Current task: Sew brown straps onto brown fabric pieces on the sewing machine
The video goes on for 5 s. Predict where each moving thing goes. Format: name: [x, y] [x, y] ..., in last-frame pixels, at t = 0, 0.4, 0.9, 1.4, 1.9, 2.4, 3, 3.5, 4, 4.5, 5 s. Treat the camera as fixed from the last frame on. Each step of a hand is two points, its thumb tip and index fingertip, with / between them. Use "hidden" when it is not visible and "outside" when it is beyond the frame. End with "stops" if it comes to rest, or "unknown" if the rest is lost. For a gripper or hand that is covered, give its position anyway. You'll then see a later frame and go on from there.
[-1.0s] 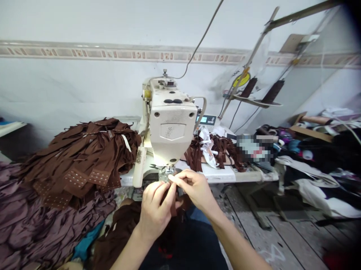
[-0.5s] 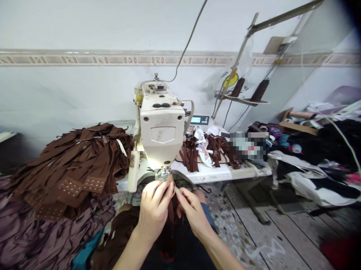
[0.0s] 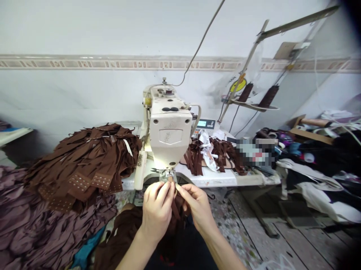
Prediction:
brown fabric piece: [174, 227] [176, 224] [170, 223] [167, 222] [175, 229] [175, 226] [174, 226] [167, 214] [173, 234] [175, 261] [174, 235]
brown strap: [175, 202] [175, 201] [170, 196] [181, 193] [175, 196] [174, 184] [175, 175] [182, 180] [178, 211] hidden hidden
left hand: [166, 195]/[175, 184] [170, 193]/[175, 181] [161, 199]/[159, 187] [169, 196]/[167, 205] [172, 204]/[179, 204] [171, 204]/[175, 190] [169, 199]/[172, 186] [139, 213]/[141, 213] [140, 203]/[144, 194] [182, 242]/[183, 250] [171, 214]/[175, 215]
right hand: [178, 187]/[178, 193] [178, 184]/[179, 189] [180, 195]/[180, 206] [175, 198]/[179, 189] [175, 185]/[177, 189] [174, 170]/[172, 171] [176, 165]/[175, 168] [185, 184]/[189, 196] [178, 242]/[194, 246] [175, 221]/[179, 233] [175, 193]/[178, 200]

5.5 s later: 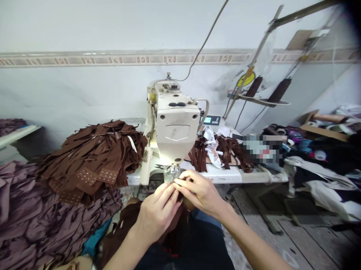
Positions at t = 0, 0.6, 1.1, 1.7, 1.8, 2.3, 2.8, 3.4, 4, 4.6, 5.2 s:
brown fabric piece: [177, 227] [180, 227] [181, 222] [181, 219] [181, 219] [175, 205] [170, 220] stops
brown fabric piece: hidden hidden hidden hidden hidden [130, 228] [130, 228] [135, 232] [157, 248] [142, 248] [146, 255]
left hand: [175, 201]/[180, 191] [180, 203]/[182, 188] [182, 196]/[181, 180] [181, 193]/[180, 177] [179, 195]/[180, 178] [152, 212]/[155, 208] [154, 234]/[158, 234] [160, 230]/[161, 236] [155, 207]/[157, 207] [136, 204]/[134, 205] [142, 217]/[140, 220]
right hand: [180, 187]/[173, 184] [185, 187]/[181, 179] [184, 182]/[184, 190] [184, 181]/[183, 187] [186, 182]/[184, 189] [183, 183]/[185, 191] [207, 205]/[212, 215] [174, 232]/[181, 239] [186, 237]/[187, 240] outside outside

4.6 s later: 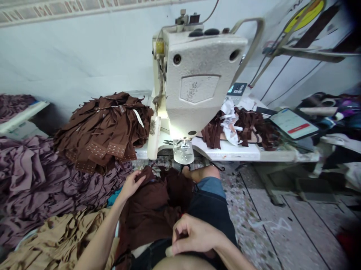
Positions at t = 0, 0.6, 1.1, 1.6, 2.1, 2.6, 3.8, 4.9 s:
brown fabric piece: [152, 210] [156, 218] [157, 217] [157, 229] [167, 262] [196, 253] [189, 210] [180, 221]
left hand: [145, 175]/[144, 176] [151, 187]/[149, 189] [147, 197]/[148, 198] [123, 229]/[118, 230] [139, 204]/[139, 195] [207, 238]/[202, 205] [193, 187]/[194, 191] [193, 189]/[199, 184]
right hand: [169, 256]/[173, 254] outside [168, 202]/[163, 204] [183, 203]/[180, 203] outside [184, 218]/[180, 222] [195, 171]/[192, 183] [196, 187]/[189, 181]

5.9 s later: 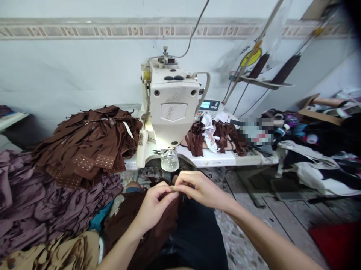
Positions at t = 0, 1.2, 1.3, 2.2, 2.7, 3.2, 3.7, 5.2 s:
brown fabric piece: [166, 221] [177, 189] [178, 189] [172, 188] [163, 198] [172, 210] [174, 204] [176, 187]
left hand: [177, 194]/[177, 201] [180, 177]/[179, 162] [180, 176]/[178, 161] [167, 184]/[175, 199] [151, 186]/[151, 183] [176, 204]/[174, 208] [164, 183]/[179, 173] [166, 181]/[172, 168]
right hand: [174, 187]/[179, 193] [181, 164]/[179, 174] [180, 166]/[178, 175] [182, 167]/[185, 180] [191, 187]/[196, 191] [173, 194]/[174, 196] [175, 164]/[177, 165] [194, 176]/[198, 185]

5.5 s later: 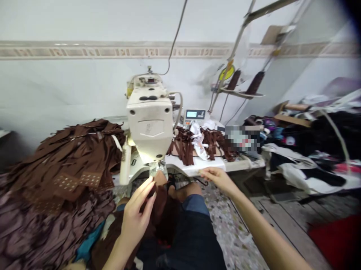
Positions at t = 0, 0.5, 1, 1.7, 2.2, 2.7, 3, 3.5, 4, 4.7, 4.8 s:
brown fabric piece: [164, 210] [159, 203] [161, 199] [161, 199] [161, 199] [161, 199] [161, 199] [167, 207] [164, 215] stops
brown strap: hidden hidden [216, 144] [216, 141] [225, 140] [194, 215] [179, 213] [165, 186] [165, 185] [164, 196] [165, 196]
left hand: [150, 196]/[154, 184] [140, 199]/[141, 192] [168, 197]/[166, 186] [176, 193]/[174, 184] [178, 214]/[177, 202] [189, 230]/[193, 232] [171, 225]/[176, 218] [161, 191]/[163, 180] [161, 193]/[162, 183] [155, 186]/[162, 174] [156, 186]/[162, 174]
right hand: [200, 172]/[200, 176] [202, 161]/[202, 167] [212, 139]/[213, 138] [211, 136]/[213, 135] [220, 130]/[220, 134] [188, 226]/[187, 223] [177, 203]/[182, 213] [159, 236]/[166, 246] [156, 171]/[161, 176] [165, 183]/[165, 193] [166, 183]/[165, 194]

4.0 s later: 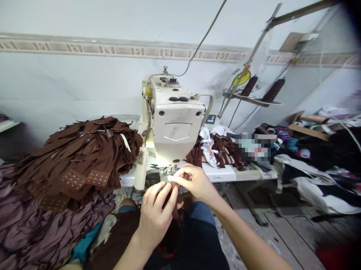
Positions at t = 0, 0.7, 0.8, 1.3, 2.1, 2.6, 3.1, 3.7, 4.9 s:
brown fabric piece: [175, 224] [175, 226] [176, 225] [168, 217] [176, 227] [176, 224] [179, 216] [179, 215] [168, 240]
brown strap: [178, 191] [177, 203] [178, 204] [171, 191] [178, 201] [176, 179] [178, 174] [185, 184] hidden
left hand: [175, 200]/[177, 189] [168, 192]/[176, 180] [169, 191]/[177, 180] [163, 197]/[159, 182] [176, 217]/[176, 197] [169, 201]/[174, 187] [174, 195]/[178, 178] [164, 234]/[168, 239] [175, 224]/[173, 234]
right hand: [170, 176]/[174, 181] [179, 189]/[177, 200] [180, 189]/[177, 201] [182, 198]/[181, 207] [183, 195]/[183, 195] [176, 168]/[176, 169] [175, 161]/[173, 160] [182, 198]/[188, 202] [169, 220]/[170, 226]

